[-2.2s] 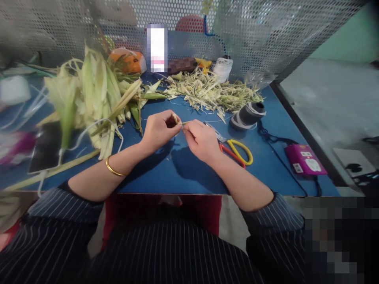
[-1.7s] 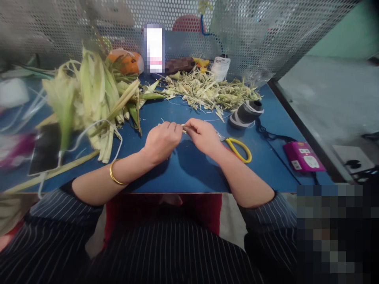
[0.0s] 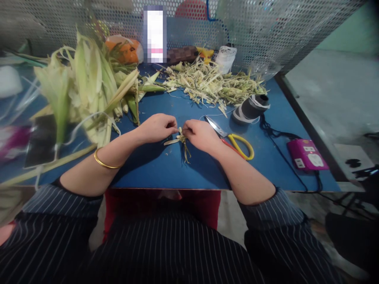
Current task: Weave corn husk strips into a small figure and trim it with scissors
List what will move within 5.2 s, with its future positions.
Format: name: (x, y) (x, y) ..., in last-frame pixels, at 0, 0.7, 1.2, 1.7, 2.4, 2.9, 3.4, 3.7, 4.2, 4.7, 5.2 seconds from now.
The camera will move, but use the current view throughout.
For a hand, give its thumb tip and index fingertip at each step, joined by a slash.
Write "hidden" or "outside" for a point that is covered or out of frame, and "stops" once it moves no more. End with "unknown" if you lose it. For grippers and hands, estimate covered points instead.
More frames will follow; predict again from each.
left hand: (176, 130)/(174, 133) (182, 124)/(183, 127) (185, 136)/(186, 132) (187, 127)/(185, 128) (184, 122)/(182, 122) (183, 126)/(182, 124) (184, 124)/(182, 122) (176, 121)/(180, 121) (178, 119)/(178, 121) stops
right hand: (187, 131)/(185, 135) (188, 128)/(187, 133) (183, 126)/(185, 132) (188, 129)/(185, 131) (186, 126)/(187, 130) (187, 128)/(181, 120) (185, 125)/(181, 120) (185, 126)/(182, 119) (185, 124)/(179, 120) (182, 127)/(179, 123) (183, 124)/(180, 124)

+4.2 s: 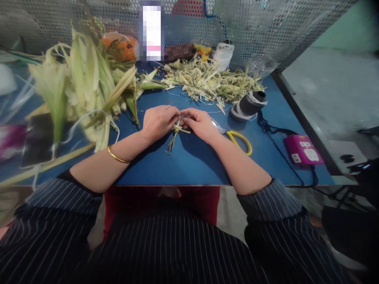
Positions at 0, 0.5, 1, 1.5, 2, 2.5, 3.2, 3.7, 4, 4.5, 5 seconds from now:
left hand: (177, 116)/(177, 119) (180, 118)/(179, 120) (180, 117)/(179, 119) (179, 117)/(176, 118) (169, 117)/(167, 119) (171, 117)/(167, 121) (181, 119)/(176, 123) (181, 120)/(175, 123) (182, 116)/(174, 122) (181, 127)/(182, 125) (183, 123)/(181, 123)
right hand: (184, 121)/(178, 117) (181, 124)/(178, 120) (182, 121)/(179, 121) (183, 120)/(185, 124) (193, 130)/(193, 133) (183, 121)/(185, 125) (183, 122)/(188, 127) (184, 122)/(188, 127) (186, 119)/(186, 124) (182, 117)/(187, 124) (184, 122)/(182, 121)

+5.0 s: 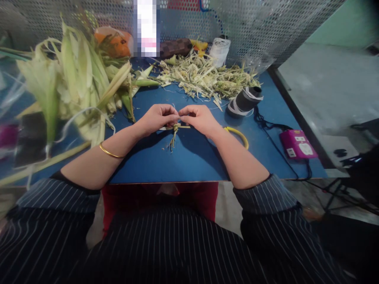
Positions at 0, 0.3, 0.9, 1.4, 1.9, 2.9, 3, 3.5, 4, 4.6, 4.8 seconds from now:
small woven corn husk figure: (175, 128) (176, 128) (175, 125) (176, 126) (175, 129) (177, 124) (177, 124) (176, 121) (172, 119) (175, 126) (176, 127)
left hand: (180, 120)/(178, 120) (181, 119)/(177, 119) (179, 120)/(175, 117) (180, 120)/(176, 117) (175, 121)/(176, 119) (177, 117)/(180, 120) (177, 118)/(180, 122) (174, 114)/(176, 117) (166, 110)/(163, 111) (177, 114)/(171, 115) (176, 117)/(172, 117)

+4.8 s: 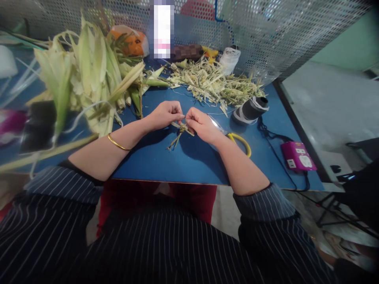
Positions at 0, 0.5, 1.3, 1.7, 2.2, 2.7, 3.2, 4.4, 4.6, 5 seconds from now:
small woven corn husk figure: (182, 128) (183, 128) (185, 119) (181, 117) (174, 110) (173, 106) (165, 98) (169, 98) stops
scissors with red and yellow handles: (227, 136) (227, 136) hidden hidden (224, 137) (224, 132) (198, 111) (194, 119) stops
left hand: (183, 118)/(180, 118) (187, 113)/(181, 112) (193, 120)/(190, 121) (188, 118)/(179, 121) (180, 111)/(173, 114) (178, 106)/(175, 109) (171, 97)/(167, 102) (172, 96)/(172, 100) (175, 99)/(173, 103) (174, 99)/(173, 103)
right hand: (188, 122)/(189, 123) (182, 122)/(187, 125) (200, 101)/(198, 114) (199, 107)/(199, 111) (228, 144)/(234, 141) (228, 147)/(230, 124) (192, 115)/(193, 110) (188, 126)/(190, 123) (187, 124)/(189, 124) (185, 125)/(190, 131)

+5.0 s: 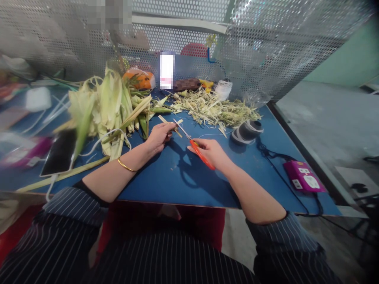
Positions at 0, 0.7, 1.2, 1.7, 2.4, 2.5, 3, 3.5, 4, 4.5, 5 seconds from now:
small woven corn husk figure: (174, 126) (159, 120) (158, 117) (158, 118) (164, 120) (166, 122) (169, 126) (176, 125) (185, 134) (191, 133) (188, 132)
scissors with red and yellow handles: (192, 143) (201, 140) (200, 127) (197, 115) (211, 121) (220, 136) (218, 145) (213, 123) (195, 129) (200, 126) (196, 129)
left hand: (177, 125)/(176, 128) (163, 120)/(162, 121) (161, 116)/(160, 118) (160, 117)/(160, 119) (166, 121)/(166, 122) (167, 122)/(167, 123) (171, 126)/(172, 127) (177, 123)/(179, 125) (189, 135)/(188, 137) (191, 135)/(189, 136) (189, 138)/(187, 135)
right hand: (187, 148)/(192, 152) (200, 145)/(199, 139) (197, 131)/(195, 129) (197, 115)/(196, 117) (212, 124)/(209, 125) (222, 137)/(219, 135) (220, 148)/(221, 142) (202, 130)/(209, 120) (189, 137)/(195, 127) stops

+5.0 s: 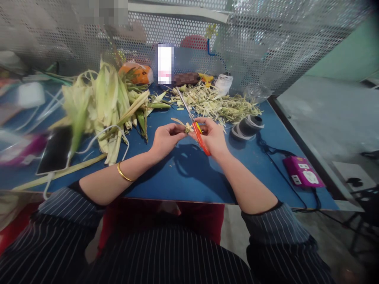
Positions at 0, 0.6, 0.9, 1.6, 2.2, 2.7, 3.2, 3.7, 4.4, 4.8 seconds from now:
small woven corn husk figure: (187, 129) (188, 126) (187, 127) (167, 113) (161, 110) (163, 112) (167, 113) (167, 113) (170, 114) (164, 107)
scissors with red and yellow handles: (195, 125) (200, 119) (200, 121) (193, 129) (183, 137) (185, 136) (185, 135) (185, 136) (198, 125) (190, 133)
left hand: (188, 135)/(186, 131) (190, 131)/(191, 132) (188, 130)/(189, 129) (167, 110)/(166, 112) (162, 107)/(160, 109) (166, 109)/(163, 109) (170, 112)/(167, 111) (171, 113)/(168, 112) (172, 112)/(167, 115) (167, 109)/(161, 109)
right hand: (188, 133)/(194, 122) (194, 126)/(198, 117) (191, 129)/(197, 119) (185, 133)/(187, 130) (180, 138)/(183, 144) (182, 135)/(182, 143) (182, 134)/(183, 142) (180, 134)/(183, 145) (194, 125)/(191, 131) (192, 129)/(183, 141)

